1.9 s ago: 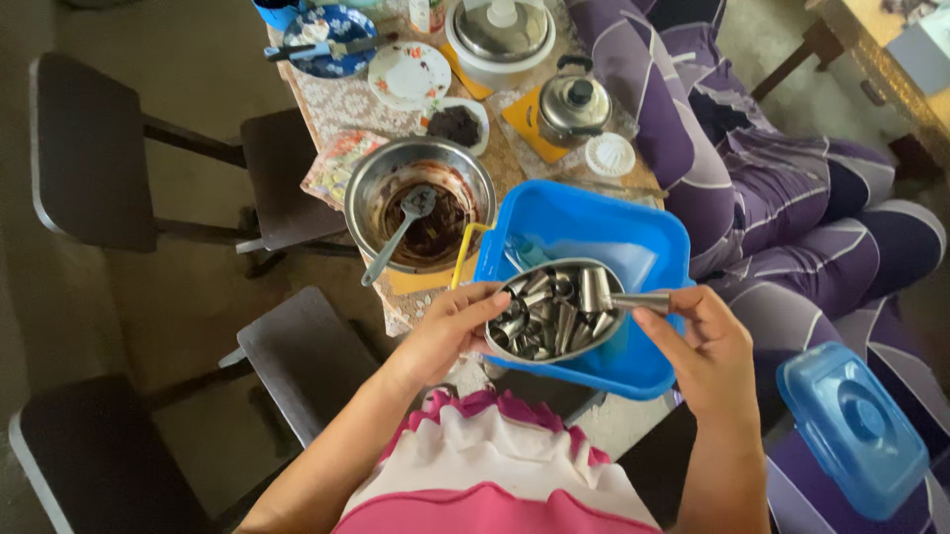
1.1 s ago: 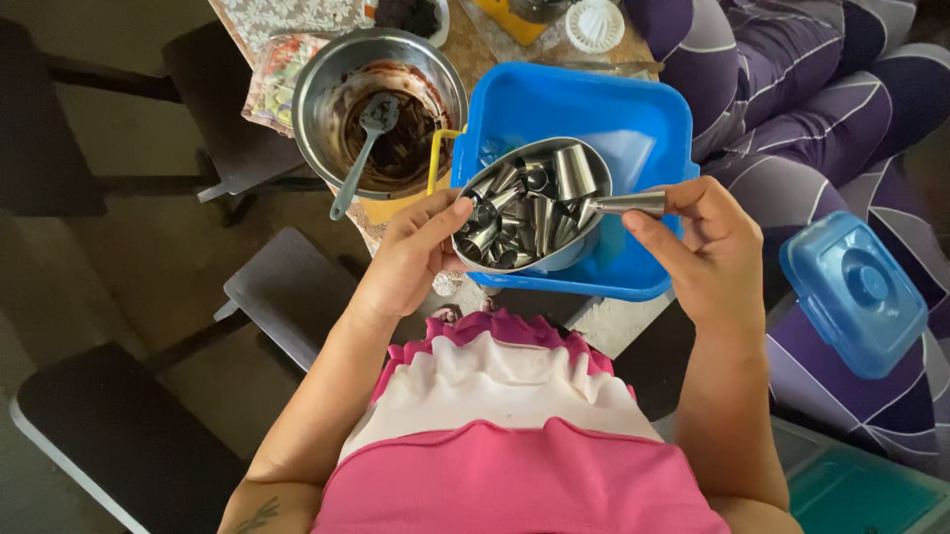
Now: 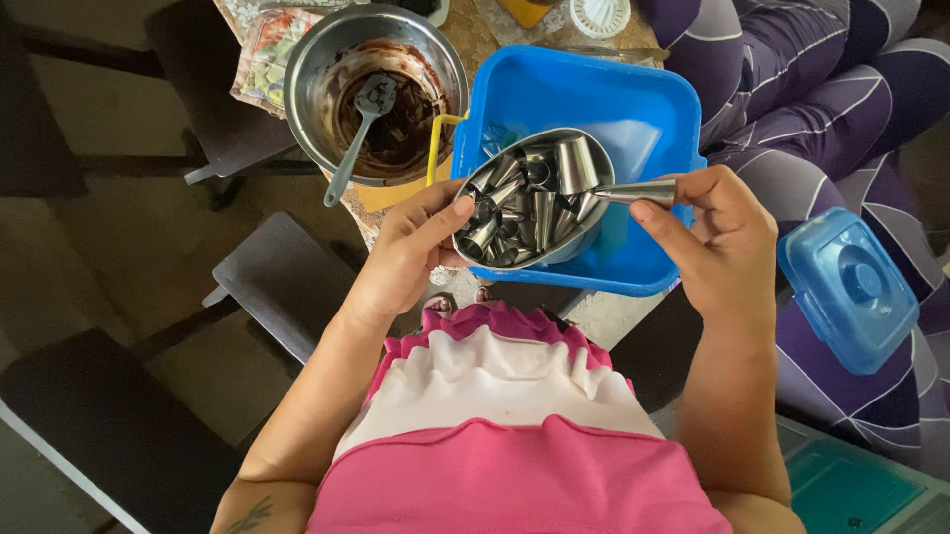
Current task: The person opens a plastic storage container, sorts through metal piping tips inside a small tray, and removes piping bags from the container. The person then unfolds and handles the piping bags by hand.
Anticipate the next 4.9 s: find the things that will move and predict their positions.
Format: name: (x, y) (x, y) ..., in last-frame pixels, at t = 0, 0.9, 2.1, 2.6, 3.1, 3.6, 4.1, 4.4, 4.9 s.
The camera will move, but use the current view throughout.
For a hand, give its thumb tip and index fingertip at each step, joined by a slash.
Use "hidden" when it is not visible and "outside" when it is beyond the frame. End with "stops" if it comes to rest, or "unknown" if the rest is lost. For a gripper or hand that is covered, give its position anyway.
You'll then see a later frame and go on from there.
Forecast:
oval metal tray of piping tips: (533, 199) (538, 199) (539, 198) (523, 200) (519, 202) (529, 205) (536, 210) (526, 217) (540, 211)
large metal piping tip: (638, 191) (633, 195) (648, 198) (635, 196) (629, 194) (568, 218) (563, 240) (568, 236) (577, 230)
small metal piping tip: hidden hidden hidden hidden hidden (498, 206) (507, 212) (512, 213) (568, 201)
left hand: (462, 200)/(487, 189) (466, 201)/(490, 186) (468, 205)/(490, 189) (462, 215)/(477, 185) (455, 216)/(470, 193) (463, 218)/(481, 193) (473, 219)/(492, 198) stops
right hand: (641, 209)/(664, 199) (635, 214)/(656, 201) (649, 214)/(671, 200) (636, 213)/(654, 199) (645, 196)/(632, 191) (575, 214)/(589, 214) (544, 215)/(558, 199) (528, 230)/(539, 214) (585, 208)/(586, 206)

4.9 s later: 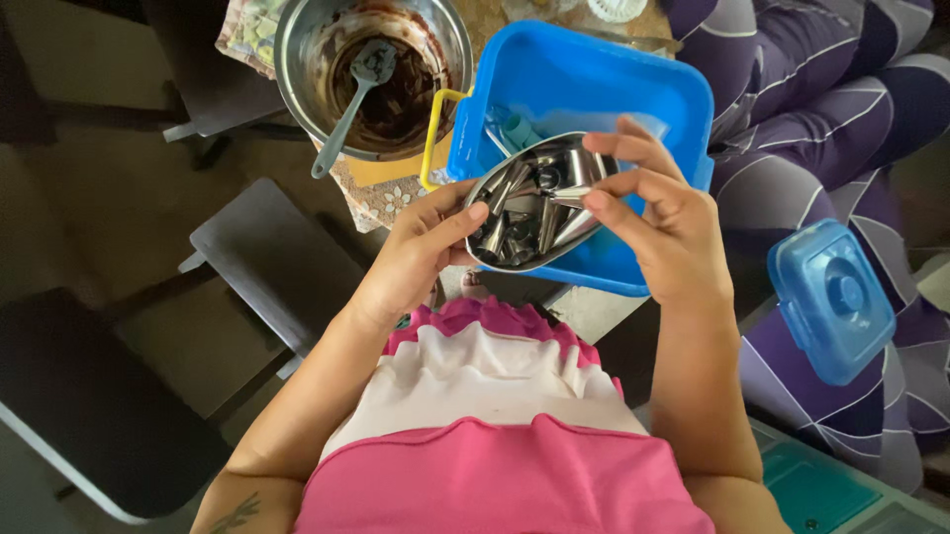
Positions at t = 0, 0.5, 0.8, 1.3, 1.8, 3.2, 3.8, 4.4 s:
small metal piping tip: (572, 194) (603, 190) (527, 211) hidden hidden hidden hidden hidden
small metal piping tip: hidden hidden (548, 178) (543, 185) (626, 161) (536, 216) hidden hidden
right hand: (589, 204)/(590, 201) (627, 193)/(620, 201) (547, 229)/(563, 219) (547, 208)/(560, 172) (651, 168)/(628, 151) (563, 222)/(571, 209) (518, 289)/(491, 271) (571, 212)/(585, 166)

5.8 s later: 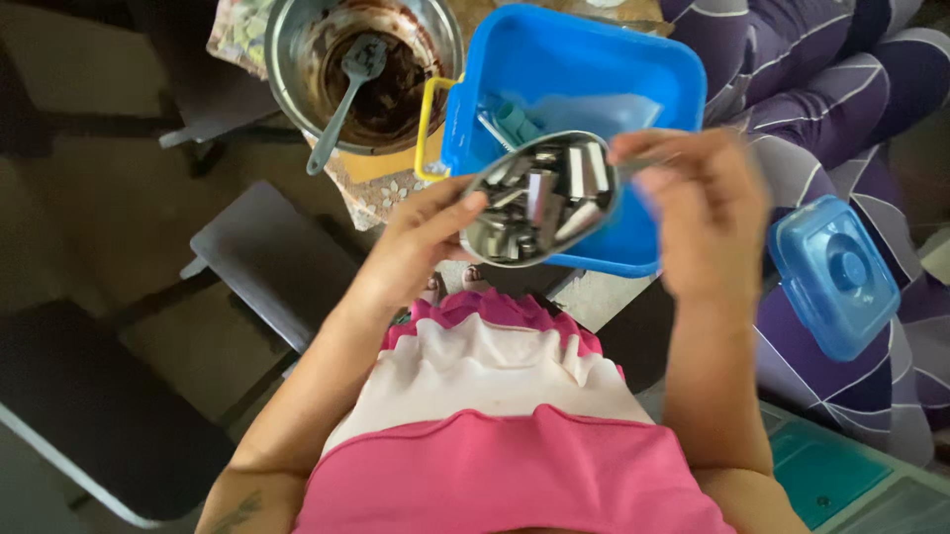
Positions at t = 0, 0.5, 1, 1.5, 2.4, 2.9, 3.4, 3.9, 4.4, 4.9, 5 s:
oval metal tray of piping tips: (539, 199) (503, 155) (499, 130) (594, 135) (581, 197) (580, 202) (571, 209) stops
large metal piping tip: (579, 223) (542, 182) (539, 155) (623, 160) hidden hidden hidden hidden hidden hidden hidden
small metal piping tip: (638, 163) (593, 173) (569, 161) hidden hidden hidden hidden (761, 105) (748, 155) hidden hidden
stack of white piping bags: (601, 114) (601, 114) (601, 114) (601, 114) (601, 114) (601, 114) (601, 114) (637, 131) (630, 135) (643, 106) (655, 103)
left hand: (471, 196)/(493, 182) (427, 149)/(455, 144) (419, 126)/(446, 123) (525, 125)/(538, 125) (537, 260)/(542, 210) (455, 204)/(466, 167) (560, 119)/(566, 87) (628, 117)/(653, 87) (639, 118)/(653, 112) (654, 93)/(677, 71) (666, 89)/(684, 63)
right hand: (632, 177)/(642, 165) (596, 182)/(596, 170) (571, 167)/(573, 170) (674, 80)/(645, 135) (615, 147)/(619, 150) (613, 167)/(614, 159) (616, 170)/(607, 167) (735, 79)/(731, 80) (727, 127)/(725, 127) (650, 133)/(695, 92) (647, 114)/(690, 85)

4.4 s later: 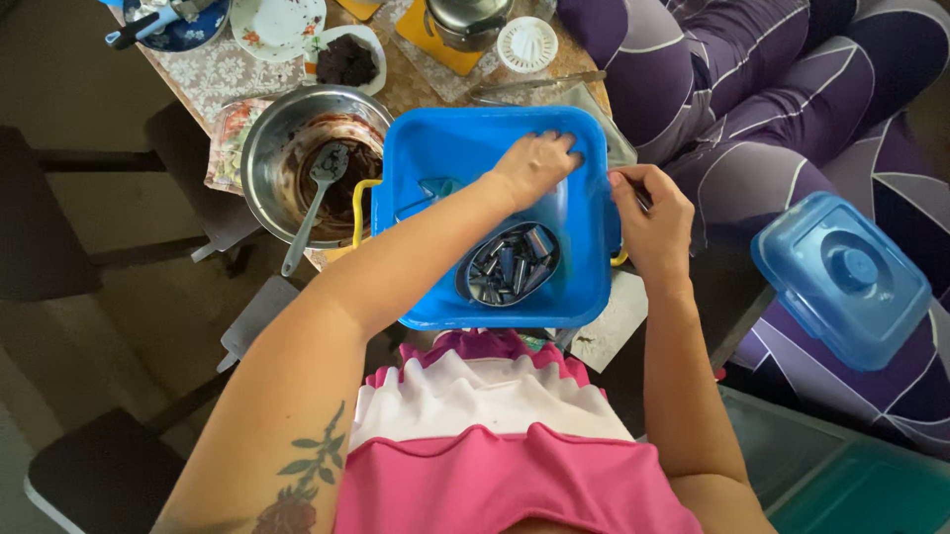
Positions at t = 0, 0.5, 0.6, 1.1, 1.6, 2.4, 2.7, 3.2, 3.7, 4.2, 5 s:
small metal piping tip: (641, 196) hidden hidden hidden hidden hidden hidden hidden (681, 253) (613, 244) hidden
stack of white piping bags: (557, 185) (545, 164) (553, 160) (615, 159) (616, 178) (600, 191) (542, 145) (558, 127) (585, 166) (578, 147) (586, 155)
left hand: (559, 169)/(572, 161) (549, 153)/(560, 132) (553, 151)/(558, 127) (446, 82)/(431, 47) (483, 88)/(468, 60) (533, 165)/(529, 124) (522, 153)/(524, 130) (446, 116)/(532, 129) (527, 179)/(535, 149) (523, 204)/(513, 150) (525, 202)/(518, 161)
right hand: (613, 175)/(614, 173) (547, 192)/(575, 149) (544, 174)/(574, 142) (653, 158)/(660, 137) (669, 193)/(673, 171) (643, 206)/(647, 185) (598, 212)/(595, 201) (578, 247)/(557, 232) (645, 217)/(678, 215) (648, 223)/(621, 205) (667, 186)/(658, 206)

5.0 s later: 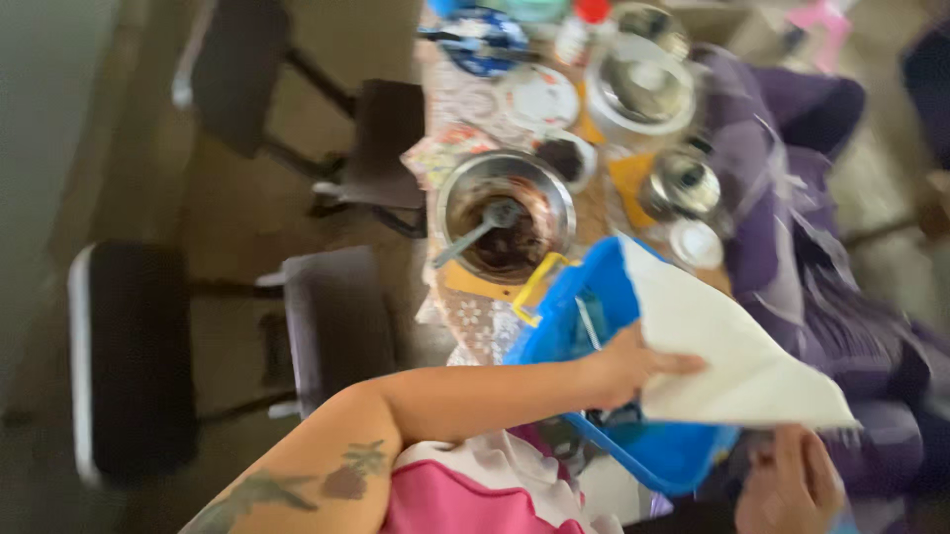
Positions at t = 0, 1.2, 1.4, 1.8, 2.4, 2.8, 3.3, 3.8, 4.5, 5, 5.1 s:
small metal piping tip: hidden hidden (796, 404) (828, 442) (889, 516) outside outside hidden hidden (775, 429) (771, 428)
stack of white piping bags: (712, 353) (700, 298) (698, 291) (717, 330) (710, 312) (700, 308) (699, 334) (742, 312) (735, 310) stops
translucent piping bag: hidden hidden hidden hidden (872, 441) outside (875, 519) (685, 467) (661, 444) (664, 442) (657, 449)
left hand: (698, 364)/(698, 330) (683, 309)/(680, 285) (684, 308)/(684, 284) (707, 344)/(711, 306) (692, 316)/(691, 290) (687, 322)/(688, 291) (688, 335)/(698, 296) (724, 302)/(722, 265) (732, 332)/(728, 291) stops

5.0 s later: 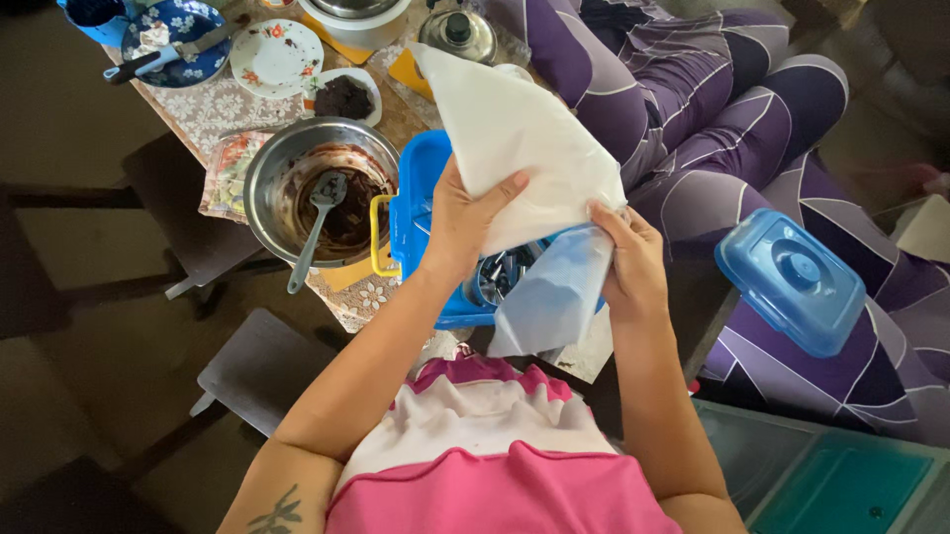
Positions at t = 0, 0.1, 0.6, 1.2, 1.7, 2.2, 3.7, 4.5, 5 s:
small metal piping tip: (623, 217) (620, 219) (675, 231) (789, 180) (680, 127) (385, 272) outside outside outside
stack of white piping bags: (520, 156) (515, 155) (474, 136) (532, 215) (506, 207) hidden hidden hidden hidden
translucent piping bag: (557, 294) (555, 303) (606, 317) (655, 249) (608, 252) (414, 388) outside outside outside
translucent piping bag: hidden hidden (610, 203) (690, 100) (556, 107) (274, 331) outside outside outside
left hand: (525, 178)/(507, 144) (520, 175)/(502, 141) (471, 148)/(449, 120) (522, 199)/(518, 159) (478, 215)/(453, 171) (253, 402)/(249, 353) outside outside outside
right hand: (599, 207)/(595, 207) (595, 212)/(595, 214) (655, 225)/(660, 231) (763, 151)/(763, 168) (649, 127)/(648, 113) (348, 286)/(346, 278) outside outside outside

